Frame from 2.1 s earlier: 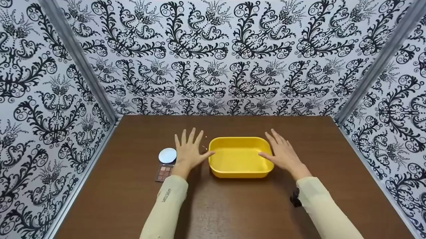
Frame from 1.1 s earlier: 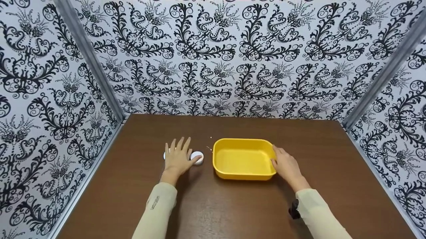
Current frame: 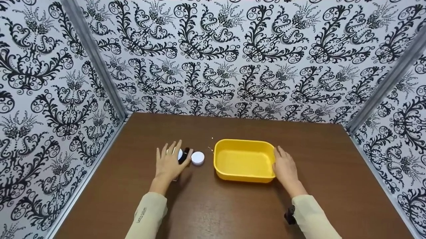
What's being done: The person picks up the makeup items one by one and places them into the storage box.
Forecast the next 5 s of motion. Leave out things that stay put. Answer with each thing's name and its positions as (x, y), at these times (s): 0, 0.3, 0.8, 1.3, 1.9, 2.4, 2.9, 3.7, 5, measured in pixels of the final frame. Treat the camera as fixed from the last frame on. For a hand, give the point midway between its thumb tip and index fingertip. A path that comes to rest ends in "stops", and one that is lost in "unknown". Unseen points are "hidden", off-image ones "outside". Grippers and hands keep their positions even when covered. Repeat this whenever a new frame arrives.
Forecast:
left hand: (187, 150) (183, 151) (182, 153) (181, 155) (180, 158) (180, 159) (181, 161) (183, 161) (199, 162)

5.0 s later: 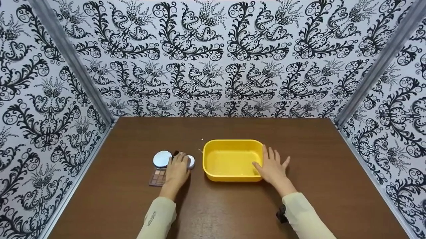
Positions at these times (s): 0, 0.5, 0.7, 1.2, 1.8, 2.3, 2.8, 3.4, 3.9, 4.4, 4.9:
small white round jar: (190, 161) (191, 163) (190, 160) (192, 151) (202, 145) (214, 145) (226, 148) (238, 153) (246, 155) (251, 158) (252, 155)
left hand: (189, 166) (190, 165) (190, 162) (193, 153) (203, 147) (216, 147) (228, 149) (240, 155) (247, 157) (251, 159) (253, 162)

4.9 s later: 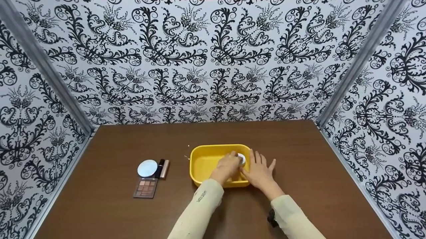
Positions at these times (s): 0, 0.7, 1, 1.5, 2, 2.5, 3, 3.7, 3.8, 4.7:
round pale blue compact: (148, 169) (148, 169) (148, 169) (148, 169) (148, 169) (147, 168) (148, 168) (148, 168) (148, 167) (149, 159)
left hand: (241, 167) (226, 153) (205, 149) (173, 155) (151, 165) (148, 171) (149, 172) (150, 172) (149, 171) (150, 163)

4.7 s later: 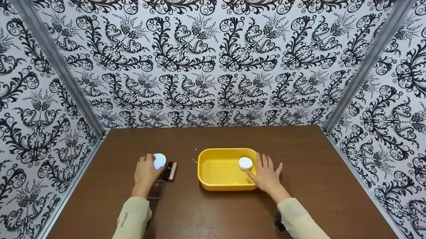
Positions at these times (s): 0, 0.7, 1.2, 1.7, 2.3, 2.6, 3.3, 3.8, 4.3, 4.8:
round pale blue compact: (158, 161) (174, 154) (186, 152) (193, 152) (206, 152) (213, 154) (226, 157) (230, 161) (231, 165) (232, 167)
left hand: (159, 165) (176, 158) (188, 157) (195, 156) (208, 156) (216, 158) (228, 161) (232, 163) (234, 168) (232, 170)

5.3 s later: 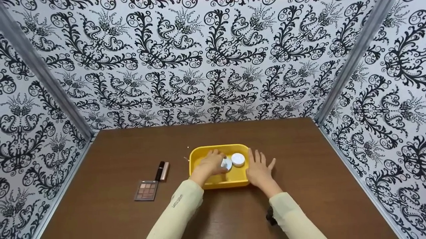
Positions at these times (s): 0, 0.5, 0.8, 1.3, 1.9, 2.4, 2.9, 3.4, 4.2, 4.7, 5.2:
left hand: (227, 167) (213, 164) (194, 169) (168, 178) (148, 185) (148, 189) (146, 190) (146, 190) (147, 187) (145, 185) (140, 186)

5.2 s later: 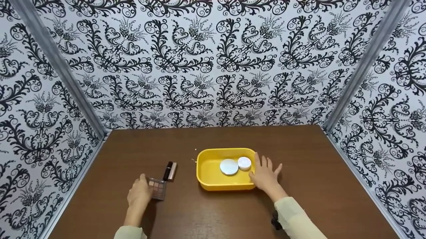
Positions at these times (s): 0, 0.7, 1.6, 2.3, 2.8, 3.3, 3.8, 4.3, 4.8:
square eyeshadow palette: (156, 189) (164, 184) (181, 172) (193, 167) (204, 167) (211, 167) (213, 169) stops
left hand: (148, 184) (157, 180) (174, 169) (187, 164) (199, 161) (206, 161) (209, 164) (215, 175) (217, 173)

